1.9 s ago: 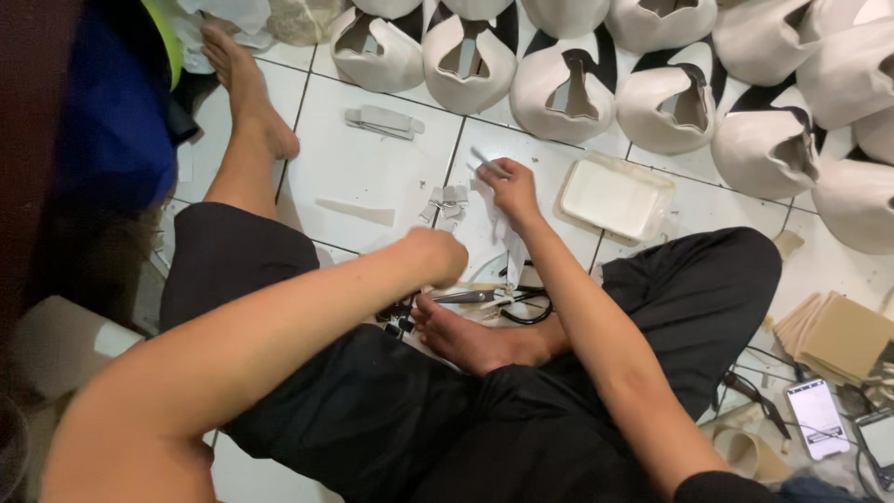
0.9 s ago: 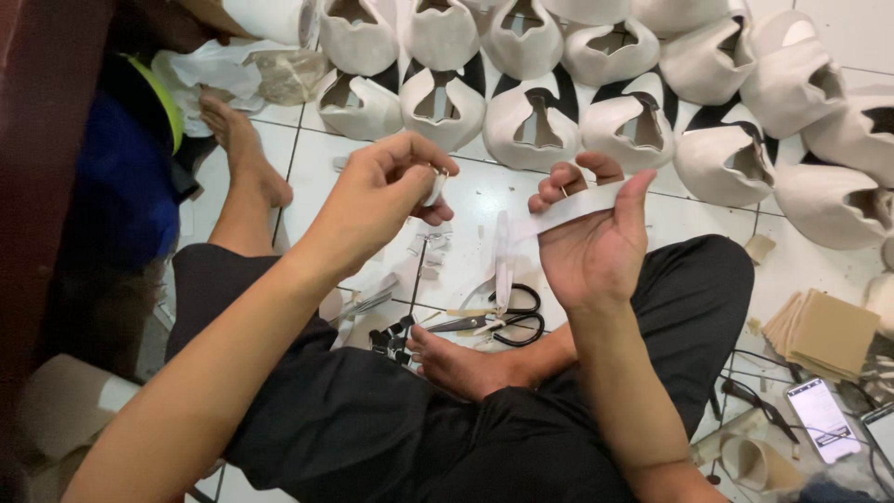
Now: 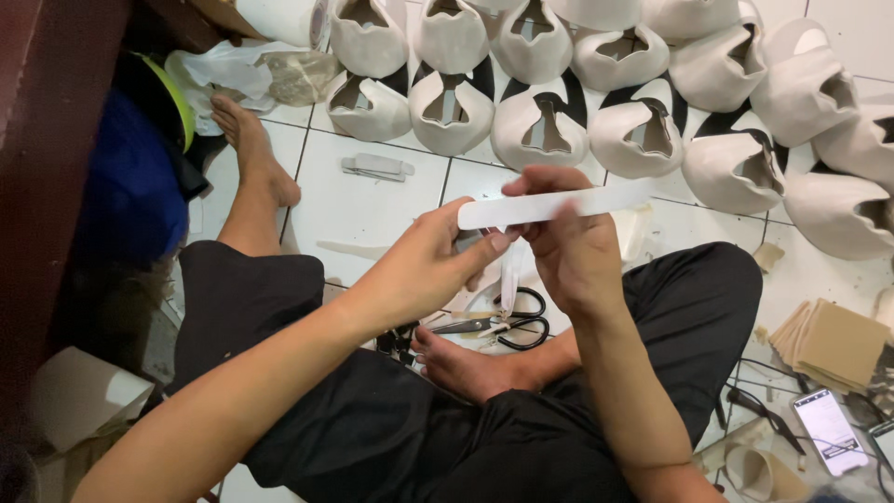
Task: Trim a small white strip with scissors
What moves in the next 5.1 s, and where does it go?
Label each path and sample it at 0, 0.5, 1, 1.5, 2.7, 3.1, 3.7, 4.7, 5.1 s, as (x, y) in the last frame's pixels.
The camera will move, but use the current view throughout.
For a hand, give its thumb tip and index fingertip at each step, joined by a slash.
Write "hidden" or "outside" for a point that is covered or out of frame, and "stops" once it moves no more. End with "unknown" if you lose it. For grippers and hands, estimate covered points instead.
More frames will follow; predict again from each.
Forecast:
white rounded strap: (552, 207) (571, 200) (563, 205) (567, 209) (482, 224) (527, 220) (522, 236) (517, 259) (537, 250)
metal buckle with white tab: (492, 235) (445, 213) (480, 228) (485, 234) (473, 206) (466, 212) (470, 224) hidden hidden
left hand: (507, 239)/(501, 248) (437, 210)/(458, 231) (479, 229)/(482, 232) (484, 231)/(488, 237) (474, 198)/(472, 201) (466, 217)/(489, 198) (470, 220)/(506, 208) (521, 293)/(528, 237) (525, 272)/(525, 252)
right hand: (577, 203)/(535, 171) (522, 204)/(530, 181) (541, 205)/(545, 193) (521, 219)/(527, 201) (477, 243)/(487, 237) (575, 218)/(570, 216) (553, 240)/(541, 232) (531, 272)/(530, 263) (550, 259)/(565, 255)

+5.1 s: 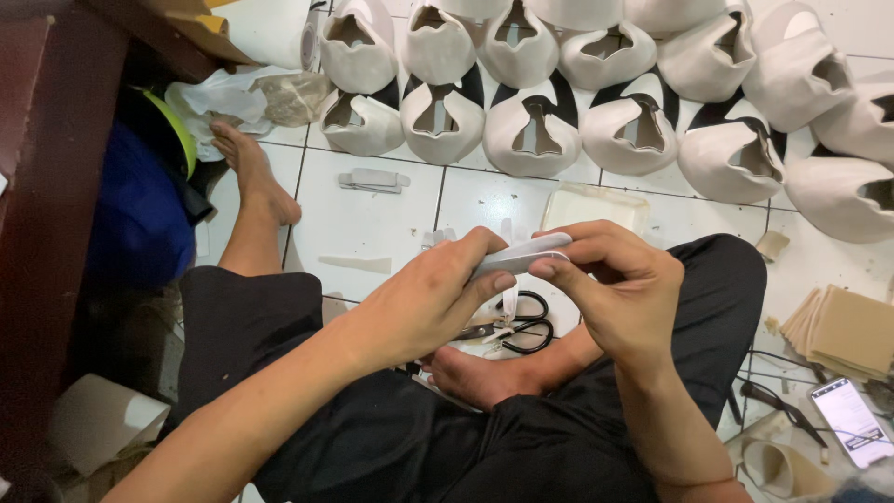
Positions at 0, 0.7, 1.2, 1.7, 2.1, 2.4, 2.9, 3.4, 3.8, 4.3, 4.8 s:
white rounded strap: (520, 256) (441, 281) (478, 270) (486, 270) (499, 269) (480, 267) (399, 227) (350, 203) (338, 191) (340, 211) (348, 216)
left hand: (508, 278)/(509, 257) (473, 206)/(487, 244) (497, 264)/(515, 247) (492, 263)/(515, 255) (495, 273)/(516, 261) (504, 276)/(503, 270) (437, 218)/(432, 233) (354, 198)/(351, 218) (311, 179)/(296, 161) (296, 186)/(281, 148) (321, 188)/(306, 149)
right hand: (532, 263)/(547, 259) (463, 388)/(456, 351) (520, 272)/(515, 244) (526, 268)/(545, 245) (524, 267)/(536, 232) (512, 267)/(523, 258) (478, 208)/(493, 202) (438, 206)/(436, 202) (375, 202)/(382, 200) (380, 214)/(381, 216) (471, 212)/(470, 209)

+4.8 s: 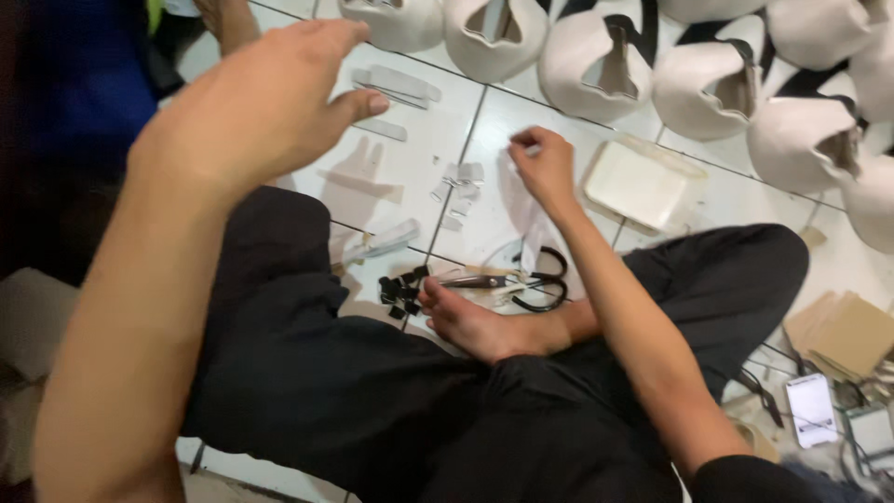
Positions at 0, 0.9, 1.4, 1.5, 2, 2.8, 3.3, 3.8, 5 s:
white rounded strap: (522, 189) (544, 253) (547, 203) (553, 222) (705, 252) (702, 257) (616, 253) (653, 224) (601, 215)
metal buckle with white tab: hidden hidden hidden hidden hidden (495, 150) (551, 200) (559, 176) (601, 182)
left hand: (377, 95)/(355, 28) (560, 239)/(527, 189) (563, 139)/(533, 155) (580, 162)/(543, 176) (420, 161)/(423, 159) (500, 155)/(495, 144) (560, 206)/(565, 193) (574, 171)/(575, 156) (594, 175)/(589, 167)
right hand: (512, 148)/(510, 143) (543, 258)/(543, 250) (555, 284)/(556, 249) (540, 293)/(548, 263) (686, 289)/(687, 271) (683, 245)/(652, 244) (635, 245)/(609, 205) (651, 236)/(680, 213) (649, 240)/(625, 216)

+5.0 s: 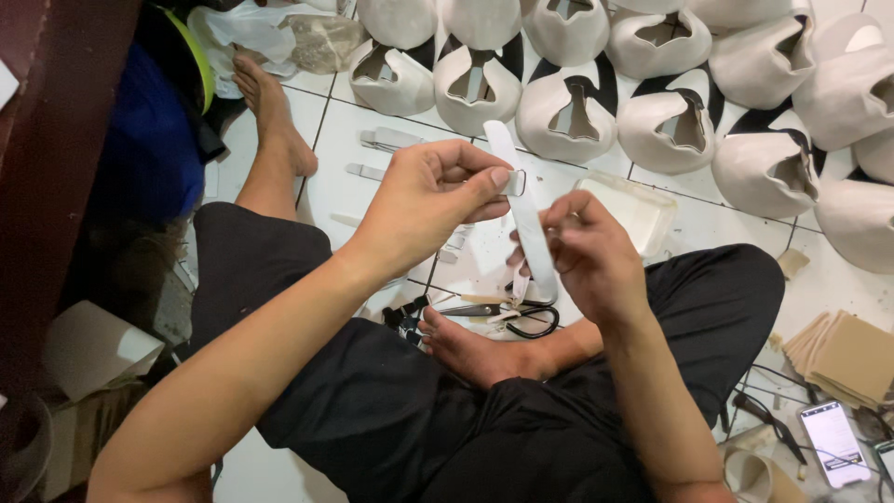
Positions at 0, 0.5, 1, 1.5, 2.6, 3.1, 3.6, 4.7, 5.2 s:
white rounded strap: (525, 212) (604, 192) (602, 159) (609, 186) (584, 208) (559, 223) (536, 275) (536, 246) (525, 251)
metal buckle with white tab: (513, 182) (496, 170) (495, 181) (525, 203) (487, 164) (511, 179) (519, 197) (530, 223) (535, 225)
left hand: (502, 174)/(507, 173) (489, 162)/(500, 160) (489, 177)/(506, 177) (519, 191)/(535, 200) (480, 168)/(489, 158) (511, 178)/(528, 172) (515, 198)/(531, 190) (522, 214)/(540, 221) (527, 228)/(534, 217)
right hand: (562, 228)/(547, 213) (585, 191)/(601, 189) (575, 210)/(606, 202) (630, 192)/(638, 162) (595, 202)/(566, 188) (558, 215)/(538, 178) (543, 244)/(532, 263) (544, 224)/(564, 225) (516, 278)/(522, 272)

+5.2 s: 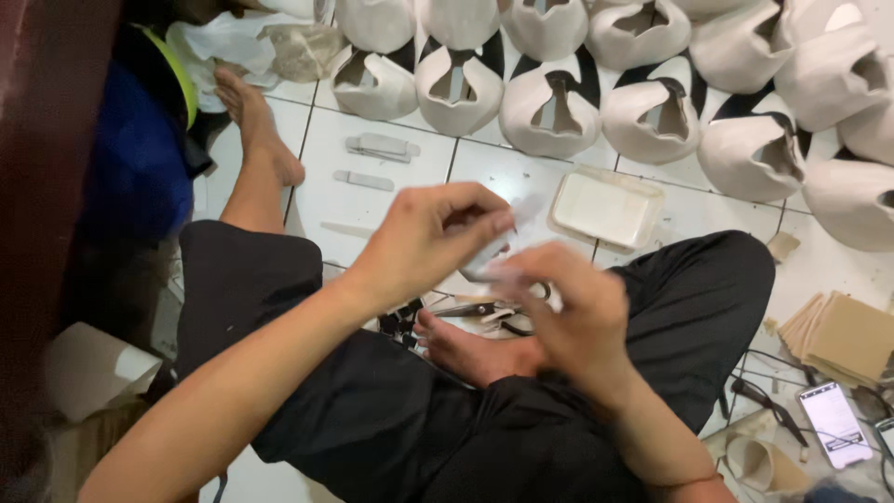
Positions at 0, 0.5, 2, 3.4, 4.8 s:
white rounded strap: (500, 249) (520, 243) (516, 263) (534, 178) (400, 187)
left hand: (501, 226)/(509, 214) (515, 232)/(529, 221) (513, 248)/(533, 243) (491, 208)/(497, 206) (292, 108)/(268, 103)
right hand: (493, 277)/(497, 270) (559, 232)/(555, 231) (546, 248)/(570, 222) (587, 201)/(578, 146) (407, 193)/(410, 190)

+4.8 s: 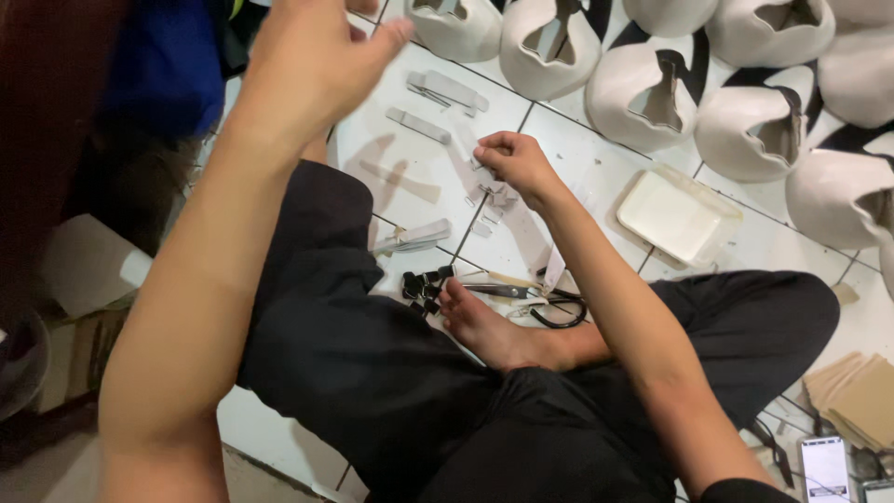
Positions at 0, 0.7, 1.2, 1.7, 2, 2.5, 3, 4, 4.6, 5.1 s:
white rounded strap: (469, 142) (457, 123) (467, 159) (454, 156) (451, 154) hidden hidden (427, 131) stops
bunch of white straps: (556, 263) (556, 263) (556, 263) (556, 263) (556, 263) (556, 263) (556, 263) (556, 263) (557, 248) (608, 217)
left hand: (407, 25)/(373, 10) (420, 77)/(402, 50) (430, 90)/(416, 57) (433, 93)/(411, 62) (433, 93)/(408, 64) (422, 92)/(381, 93) (410, 95)/(397, 69) (437, 93)/(384, 96) (516, 194)/(497, 167) (637, 200)/(625, 216)
right hand: (476, 152)/(478, 148) (450, 143)/(460, 133) (468, 152)/(462, 149) (488, 177)/(455, 145) (479, 138)/(453, 142) (418, 108)/(419, 106) (441, 137)/(451, 151) (552, 246)/(588, 266) (564, 236)/(563, 241) (605, 229)/(593, 214)

